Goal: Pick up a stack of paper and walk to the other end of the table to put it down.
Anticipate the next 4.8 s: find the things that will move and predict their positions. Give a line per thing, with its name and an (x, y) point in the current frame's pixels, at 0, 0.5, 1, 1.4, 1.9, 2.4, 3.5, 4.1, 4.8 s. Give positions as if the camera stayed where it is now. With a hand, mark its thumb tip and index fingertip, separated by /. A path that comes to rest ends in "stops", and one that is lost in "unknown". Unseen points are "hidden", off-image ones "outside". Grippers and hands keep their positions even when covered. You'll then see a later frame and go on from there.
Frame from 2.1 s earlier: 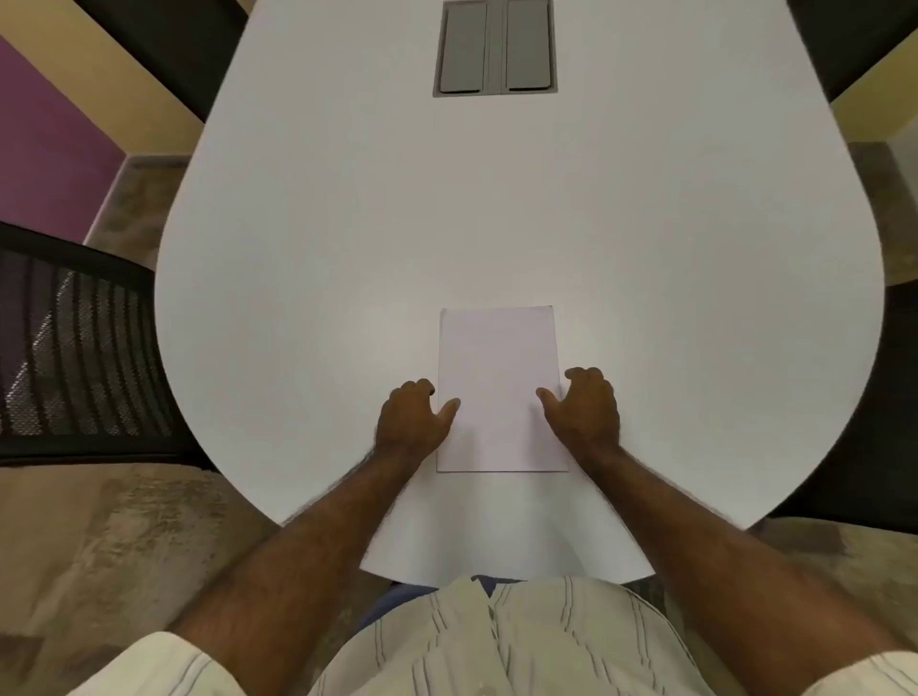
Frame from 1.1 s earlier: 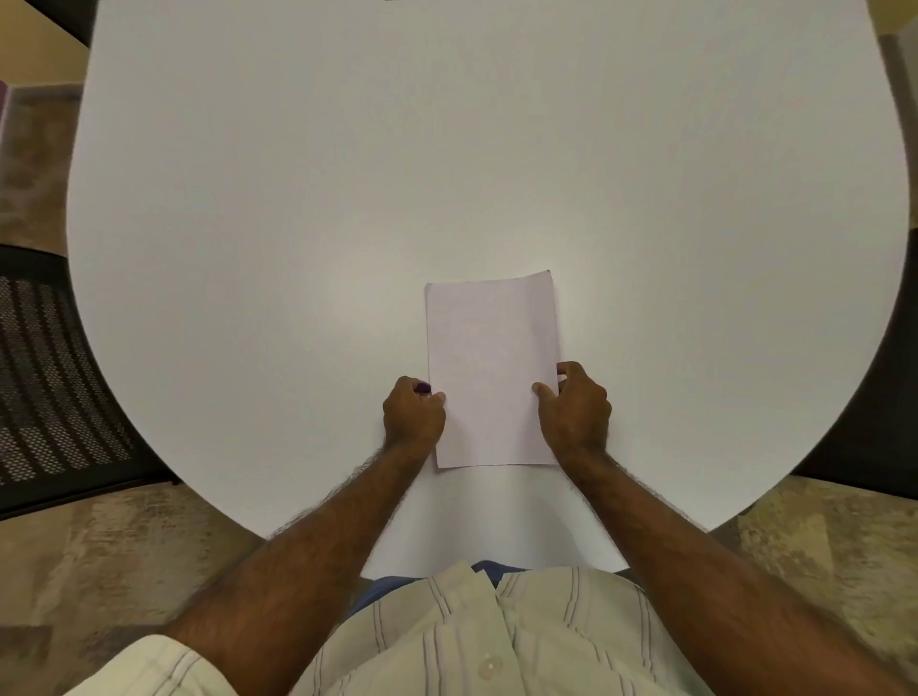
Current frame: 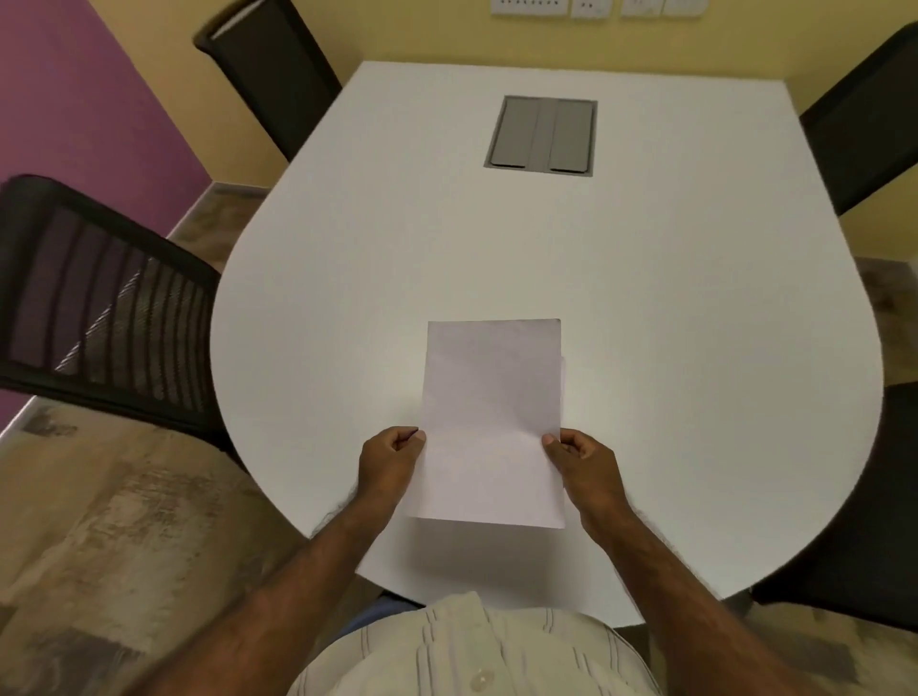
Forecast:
white paper sheets: (491, 422) (370, 482) (147, 611) outside outside outside outside (23, 155) (110, 105)
left hand: (416, 436)/(419, 438) (293, 522)/(298, 520) outside/(63, 689) outside outside outside outside outside (103, 88)/(105, 92)
right hand: (546, 438)/(542, 437) (434, 469)/(430, 472) (213, 571)/(211, 576) (13, 651)/(26, 650) outside outside outside (55, 164)/(62, 170) (120, 125)/(131, 130)

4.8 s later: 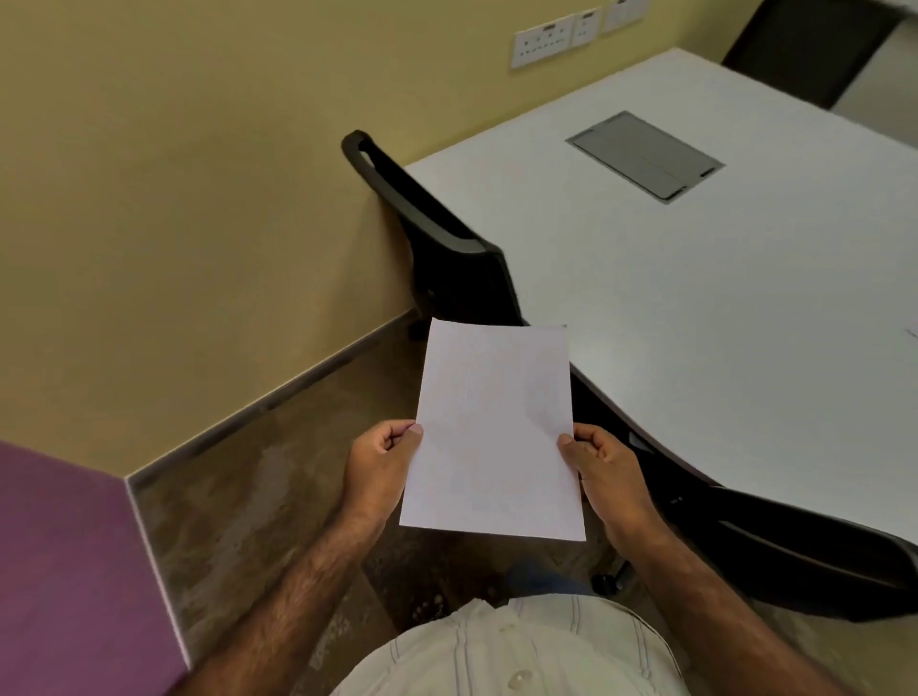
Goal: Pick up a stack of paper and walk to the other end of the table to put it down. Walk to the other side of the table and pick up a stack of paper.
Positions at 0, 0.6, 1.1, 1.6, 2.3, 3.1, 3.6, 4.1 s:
white paper sheets: (496, 428) (597, 331) (615, 250) (607, 217) (583, 192) (579, 205) stops
left hand: (419, 422)/(422, 426) (531, 297)/(534, 300) (554, 204)/(556, 209) (553, 174)/(556, 179) (549, 168)/(551, 170) (550, 175)/(546, 181) (567, 155)/(567, 158) (590, 155)/(591, 158)
right hand: (567, 435)/(561, 430) (662, 351)/(661, 346) (673, 272)/(674, 270) (652, 233)/(651, 229) (618, 200)/(614, 199) (609, 215)/(607, 221) (626, 230)/(623, 238) (638, 257)/(635, 261)

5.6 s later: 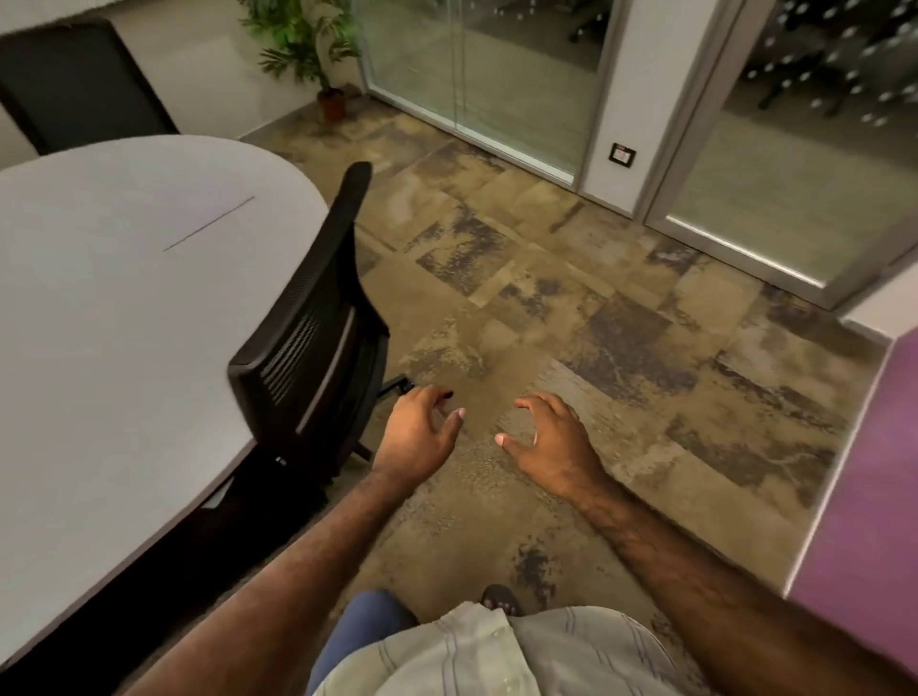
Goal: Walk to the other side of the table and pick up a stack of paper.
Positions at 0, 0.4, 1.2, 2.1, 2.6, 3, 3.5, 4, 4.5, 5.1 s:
left hand: (464, 407)/(449, 393) (512, 329)/(499, 313) (539, 203)/(530, 191) (495, 118)/(483, 113) (433, 79)/(420, 75) (393, 72)/(376, 71) (345, 72)/(324, 74) (263, 110)/(244, 117) (215, 167)/(208, 183) (189, 205)/(203, 222)
right hand: (499, 436)/(517, 403) (546, 358)/(563, 332) (573, 212)/(586, 197) (515, 101)/(521, 98) (451, 69)/(455, 69) (408, 63)/(406, 65) (346, 56)/(338, 59) (265, 92)/(252, 93) (212, 134)/(196, 135) (175, 184)/(161, 183)

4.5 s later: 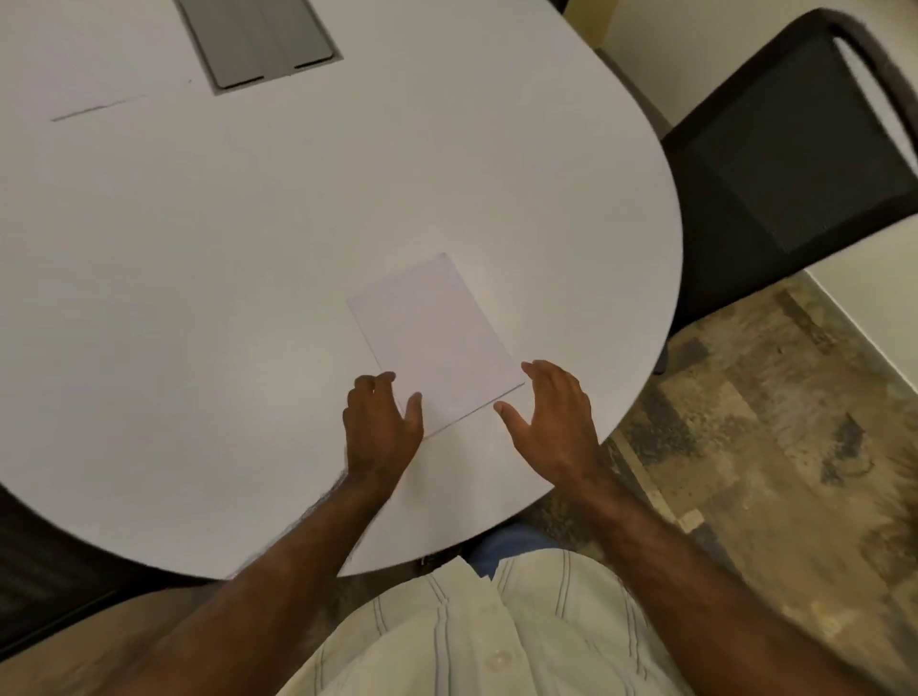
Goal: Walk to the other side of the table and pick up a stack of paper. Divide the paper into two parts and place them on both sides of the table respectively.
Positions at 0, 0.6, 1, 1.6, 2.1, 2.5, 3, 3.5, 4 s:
white paper sheets: (435, 342) (429, 336) (429, 336) (430, 326) (320, 314) (222, 312) (196, 314) (202, 324) (195, 326)
left hand: (414, 400)/(390, 384) (395, 344)/(370, 361) (391, 350)/(373, 354) (373, 339)/(372, 338) (242, 310)/(243, 309) (137, 286)/(143, 286) (117, 286)/(124, 286) (132, 291)/(134, 291) (193, 284)/(186, 285)
right hand: (500, 403)/(529, 369) (462, 324)/(490, 301) (463, 330)/(485, 299) (477, 303)/(481, 315) (364, 308)/(380, 329) (258, 319)/(279, 344) (225, 324)/(244, 349) (238, 335)/(256, 359) (350, 324)/(358, 336)

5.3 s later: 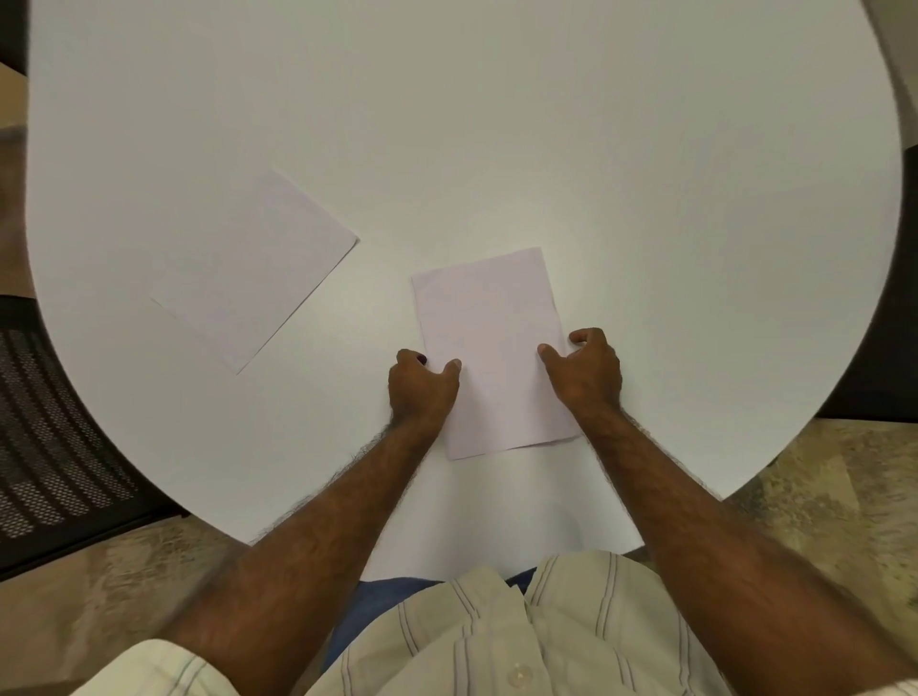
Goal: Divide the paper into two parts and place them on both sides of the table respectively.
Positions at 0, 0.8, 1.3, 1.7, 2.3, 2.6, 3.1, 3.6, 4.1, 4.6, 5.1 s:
white paper sheets: (495, 352) (493, 356) (493, 344) (507, 379) (589, 446) (633, 408) (681, 287) (680, 198) (664, 187) stops
left hand: (454, 359)/(421, 362) (430, 373)/(418, 366) (411, 367)/(414, 367) (415, 391)/(421, 392) (477, 451)/(483, 451) (529, 411)/(533, 413) (602, 298)/(608, 303) (628, 221)/(633, 228) (626, 212)/(627, 224) (609, 216)/(610, 239) (570, 268)/(570, 280)
right hand: (543, 346)/(573, 341) (552, 348)/(553, 345) (559, 346)/(554, 342) (580, 384)/(576, 380) (687, 469)/(681, 455) (738, 417)/(731, 406) (777, 261)/(778, 262) (758, 159)/(755, 161) (731, 148)/(729, 152) (738, 155)/(739, 152) (713, 228)/(711, 219)

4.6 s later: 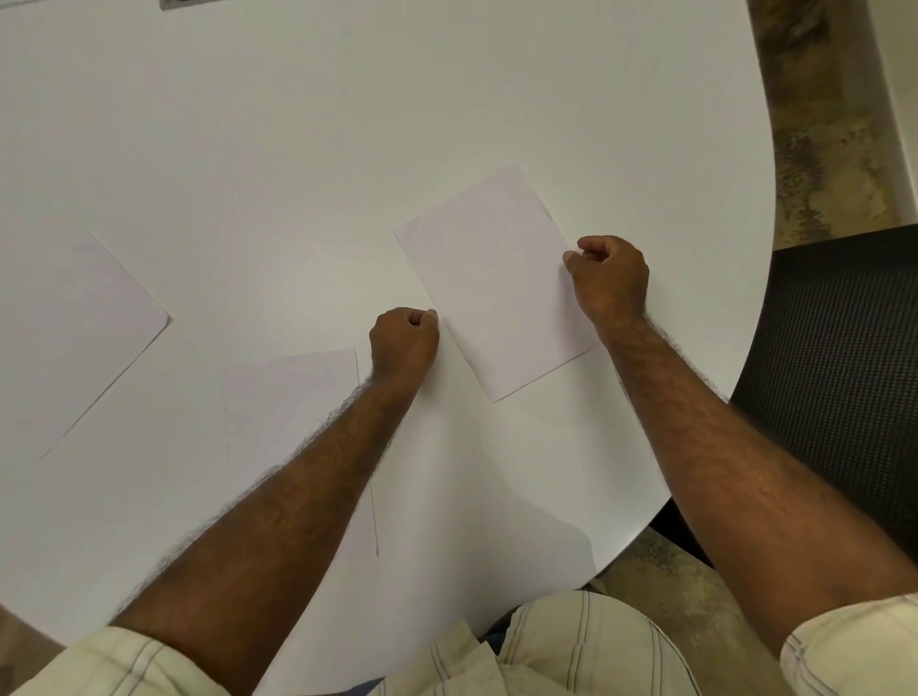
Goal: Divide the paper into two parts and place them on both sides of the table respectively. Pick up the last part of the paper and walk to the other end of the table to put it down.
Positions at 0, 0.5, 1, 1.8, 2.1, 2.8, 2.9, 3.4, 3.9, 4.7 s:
white paper sheets: (290, 431) (290, 431) (290, 431) (294, 454) (295, 460) (276, 474) (280, 477) (323, 529) (470, 651) outside
left hand: (424, 317)/(427, 341) (356, 388)/(364, 395) (213, 483)/(204, 473) (229, 469)/(223, 462) (229, 468)/(230, 469) (203, 478)/(210, 470) (203, 481)/(211, 478) (245, 523)/(248, 530) (383, 644)/(387, 619) outside
right hand: (570, 258)/(579, 250) (507, 357)/(511, 344) (375, 482)/(387, 465) (310, 482)/(372, 451) (307, 478)/(366, 452) (323, 488)/(335, 488) (330, 496)/(342, 493) (387, 557)/(395, 550) outside outside

